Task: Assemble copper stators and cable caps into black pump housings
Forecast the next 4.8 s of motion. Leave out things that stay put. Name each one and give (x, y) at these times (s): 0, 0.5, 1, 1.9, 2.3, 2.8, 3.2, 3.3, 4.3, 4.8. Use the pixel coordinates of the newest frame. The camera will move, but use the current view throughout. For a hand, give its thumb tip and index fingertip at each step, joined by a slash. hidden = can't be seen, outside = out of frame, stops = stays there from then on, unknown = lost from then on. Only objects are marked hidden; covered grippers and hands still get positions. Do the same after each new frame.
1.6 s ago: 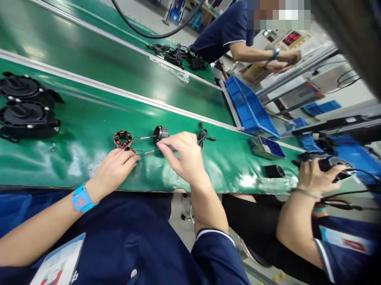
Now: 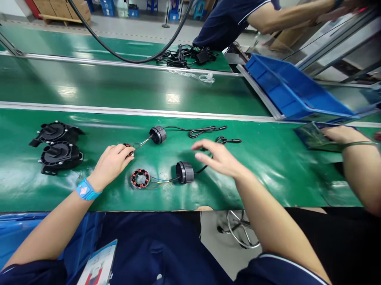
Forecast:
copper-wound stator: (141, 179) (141, 179) (140, 185) (154, 205) (147, 188) (144, 184) (141, 183) (142, 185) (157, 170) (154, 174)
black cap with cable: (185, 172) (185, 172) (185, 172) (170, 230) (164, 218) (160, 215) (160, 216) (160, 217) hidden hidden
black pump housing: (61, 157) (64, 153) (60, 157) (130, 188) (139, 183) (138, 185) (135, 186) (136, 186) (158, 175) (154, 177)
left hand: (132, 157)/(132, 151) (99, 156)/(86, 136) (55, 182)/(44, 154) (106, 195)/(109, 210) (122, 188)/(125, 197) (128, 205)/(120, 198) (145, 205)/(121, 174) (150, 211)/(123, 177) (170, 183)/(161, 170) unknown
right hand: (197, 146)/(194, 141) (166, 187)/(161, 179) (150, 193)/(146, 188) (154, 228)/(148, 186) (146, 209)/(141, 174) (141, 208)/(141, 171) (137, 203)/(136, 175) (138, 203)/(138, 177) unknown

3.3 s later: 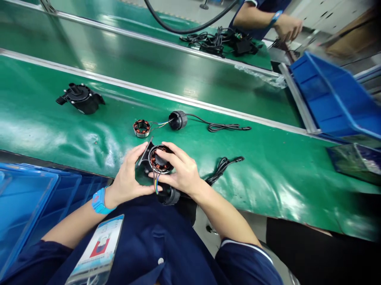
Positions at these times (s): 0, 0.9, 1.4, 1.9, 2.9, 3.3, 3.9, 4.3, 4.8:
copper-wound stator: (161, 159) (173, 151) (171, 154) (167, 157) hidden hidden hidden hidden hidden
black cap with cable: (168, 195) hidden hidden (198, 124) (181, 145) (176, 153) (177, 156) (177, 156) (199, 147)
black pump housing: (151, 161) (172, 156) (170, 158) (167, 159) (168, 161) (171, 164) (180, 161) (181, 159) (199, 153)
left hand: (161, 187)/(144, 147) (183, 167)/(176, 153) unknown

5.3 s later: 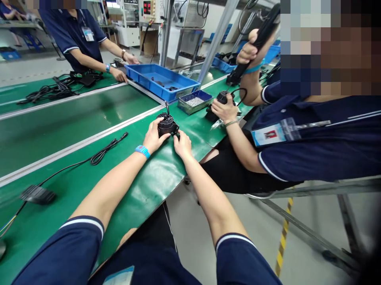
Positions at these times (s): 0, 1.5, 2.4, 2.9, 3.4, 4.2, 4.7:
copper-wound stator: outside outside outside (8, 249) outside outside outside
black cap with cable: (167, 125) (148, 126) stops
black cap with cable: (38, 195) (38, 195) (64, 272) (62, 272) outside outside outside
black pump housing: (168, 131) (157, 130) stops
black pump housing: outside outside outside outside (3, 257) (11, 257) (8, 260)
left hand: (168, 135)/(163, 119) (38, 239)/(26, 233) outside outside (31, 258)/outside (37, 263)/outside (35, 265)/outside
right hand: (175, 136)/(176, 131) (56, 172)/(58, 163) (9, 253)/(37, 245) (28, 249)/(10, 250) outside outside outside

